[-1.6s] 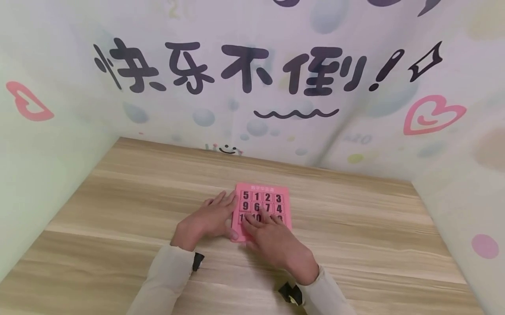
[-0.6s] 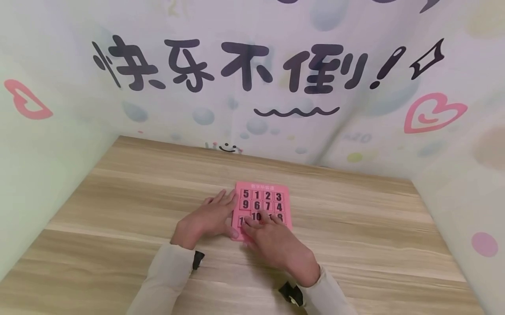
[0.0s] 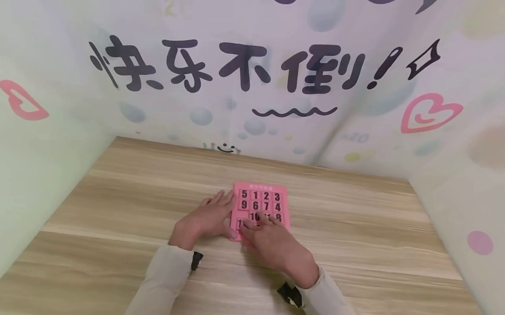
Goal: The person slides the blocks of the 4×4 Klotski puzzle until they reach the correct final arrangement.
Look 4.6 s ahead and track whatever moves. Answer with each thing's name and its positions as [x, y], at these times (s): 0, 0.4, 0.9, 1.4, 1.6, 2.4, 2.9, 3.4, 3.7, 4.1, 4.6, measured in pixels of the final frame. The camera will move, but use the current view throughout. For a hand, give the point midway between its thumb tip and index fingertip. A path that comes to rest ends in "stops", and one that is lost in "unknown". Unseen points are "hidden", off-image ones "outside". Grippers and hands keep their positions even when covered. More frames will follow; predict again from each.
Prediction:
right hand: [240, 237] [241, 238] [242, 240] [241, 238] [238, 230] [236, 221] [236, 221] [236, 223] stops

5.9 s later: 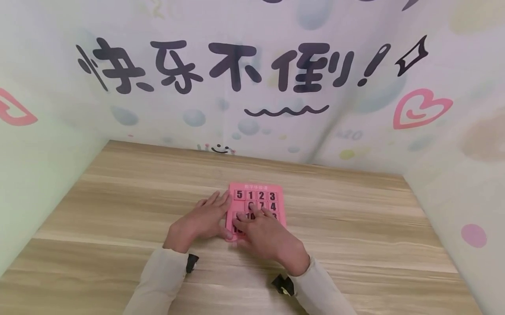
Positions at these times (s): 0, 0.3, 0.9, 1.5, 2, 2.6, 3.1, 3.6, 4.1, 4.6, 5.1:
pink number 5 tile: [239, 195] [239, 195] [239, 195] [239, 195] [239, 195] [239, 195] [239, 198] [239, 202] stops
right hand: [232, 232] [232, 231] [235, 217] [239, 213] [232, 210] [232, 209] [232, 211] [232, 214] [231, 217] [232, 218] [236, 212]

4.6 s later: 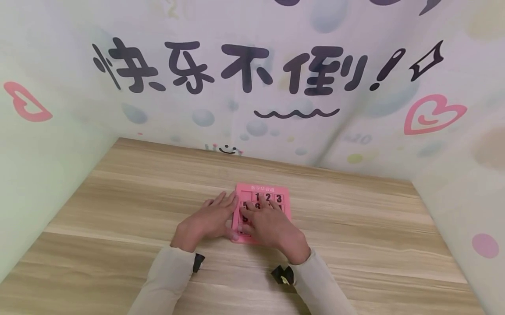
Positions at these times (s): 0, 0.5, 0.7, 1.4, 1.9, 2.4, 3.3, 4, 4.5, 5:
pink number 1 tile: [257, 197] [257, 197] [257, 197] [257, 196] [256, 196] [255, 196] hidden [246, 196] stops
right hand: [238, 219] [242, 213] [247, 209] stops

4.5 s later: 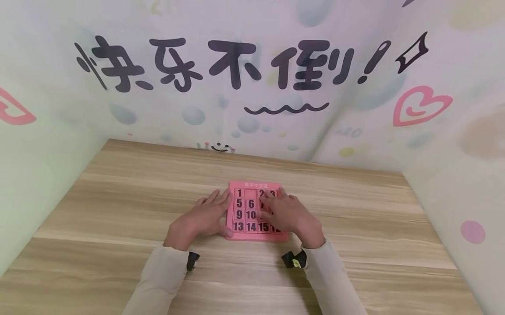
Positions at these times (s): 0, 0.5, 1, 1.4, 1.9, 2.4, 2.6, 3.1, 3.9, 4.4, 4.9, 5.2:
pink number 2 tile: [261, 193] [261, 193] [259, 194] [257, 194] [254, 194] stops
right hand: [257, 205] [257, 205] [255, 206] [252, 206] [250, 206] [247, 206] [246, 206] [246, 206] [267, 203] stops

